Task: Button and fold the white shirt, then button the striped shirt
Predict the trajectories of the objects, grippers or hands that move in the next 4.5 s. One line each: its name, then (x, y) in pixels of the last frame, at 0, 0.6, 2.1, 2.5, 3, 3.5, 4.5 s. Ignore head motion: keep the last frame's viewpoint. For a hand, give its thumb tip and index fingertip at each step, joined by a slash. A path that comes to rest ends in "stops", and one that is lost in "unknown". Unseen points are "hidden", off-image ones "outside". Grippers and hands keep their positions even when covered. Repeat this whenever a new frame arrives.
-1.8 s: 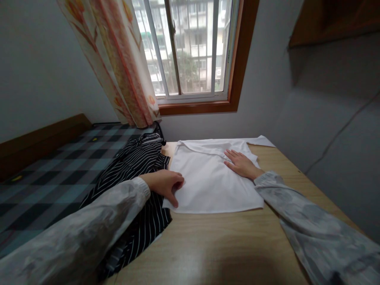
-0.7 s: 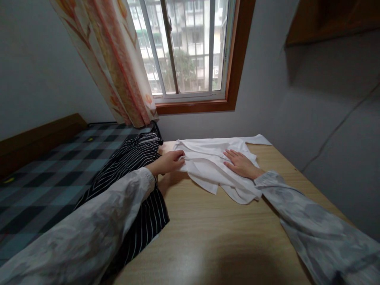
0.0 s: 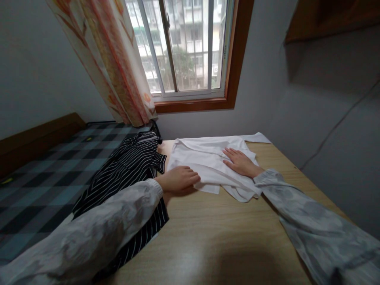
white shirt: (211, 164) (211, 160) (209, 159) (210, 156) (211, 155) (215, 163) (214, 161)
left hand: (195, 183)/(195, 184) (201, 159)/(192, 162) (228, 181)/(223, 178) (225, 172)/(221, 176) (226, 172)/(220, 176) (216, 190)/(212, 187) (187, 183)/(180, 185)
right hand: (224, 161)/(222, 151) (224, 161)/(222, 151) (228, 164)/(224, 154) (245, 167)/(241, 159) (254, 170)/(250, 166) (277, 190)/(265, 187) (250, 184)/(250, 185)

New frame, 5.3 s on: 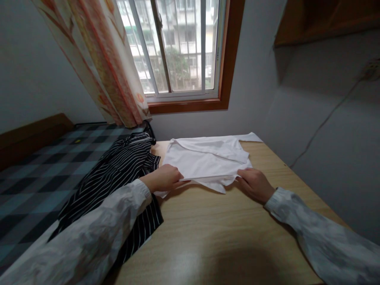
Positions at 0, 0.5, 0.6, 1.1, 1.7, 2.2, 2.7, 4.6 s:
white shirt: (208, 162) (208, 163) (208, 163) (211, 165) (211, 168) (211, 169) (212, 171) (215, 181)
left hand: (189, 182)/(175, 187) (189, 184)/(175, 189) (190, 183)/(176, 189) (190, 185)/(177, 188) (183, 196)/(177, 197) (183, 200)/(177, 196) (182, 201)/(181, 201) unknown
right hand: (234, 178)/(239, 184) (231, 190)/(240, 187) (232, 186)/(233, 183) (226, 190)/(222, 181) (227, 196)/(226, 185) (229, 193)/(220, 192) (231, 196)/(221, 192) (264, 184)/(260, 179)

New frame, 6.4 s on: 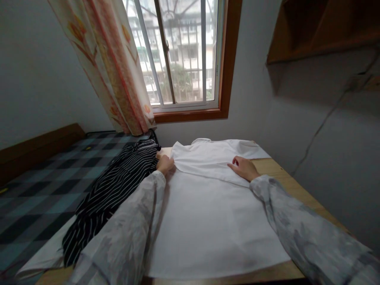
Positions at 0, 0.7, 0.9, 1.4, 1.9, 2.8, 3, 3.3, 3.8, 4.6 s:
right hand: (229, 163)/(234, 165) (216, 174)/(212, 165) (220, 176)/(218, 164) (243, 163)/(242, 159) (255, 156)/(257, 154) (241, 154)/(240, 154) (229, 166)/(229, 167) (246, 153)/(246, 148) (251, 154)/(252, 155) (231, 166)/(229, 160)

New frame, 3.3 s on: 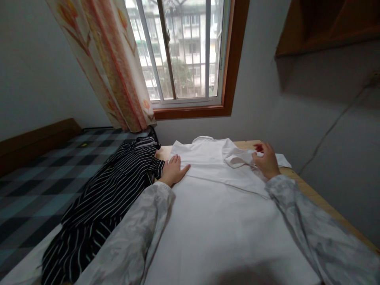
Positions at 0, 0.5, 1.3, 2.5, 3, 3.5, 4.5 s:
left hand: (189, 165)/(180, 156) (189, 165)/(181, 157) (188, 164)/(183, 158) (192, 162)/(190, 165) (190, 183)/(179, 177) (189, 184)/(177, 177) (185, 187)/(173, 181)
right hand: (253, 154)/(253, 148) (259, 154)/(259, 155) (236, 168)/(235, 161) (232, 166)/(227, 158) (250, 161)/(241, 153) unknown

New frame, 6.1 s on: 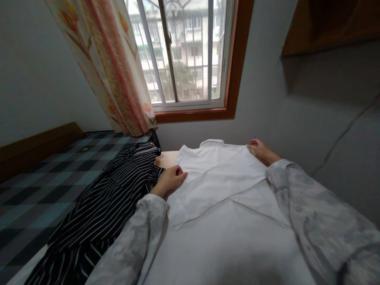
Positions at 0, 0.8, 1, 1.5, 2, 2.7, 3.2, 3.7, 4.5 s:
white shirt: (221, 206) (223, 213) (223, 212) (223, 213) (222, 211) (222, 210) (223, 211) stops
left hand: (187, 174)/(181, 176) (201, 175)/(191, 180) (200, 178)/(192, 185) (199, 178)/(192, 185) (199, 177)/(192, 185) (199, 178)/(192, 185) (199, 178)/(192, 185) (199, 178)/(192, 185) (197, 174)/(190, 183)

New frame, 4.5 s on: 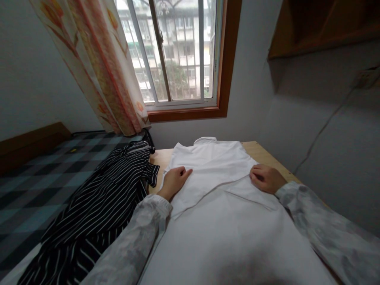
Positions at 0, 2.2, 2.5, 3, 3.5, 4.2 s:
left hand: (191, 170)/(184, 179) (189, 172)/(183, 178) (193, 176)/(180, 179) (189, 167)/(183, 161) (187, 166)/(178, 159) (173, 164)/(169, 168)
right hand: (252, 173)/(251, 176) (250, 154)/(246, 153) (230, 160)/(231, 151) (232, 158)/(233, 147) (239, 159)/(241, 151) (230, 177)/(228, 164)

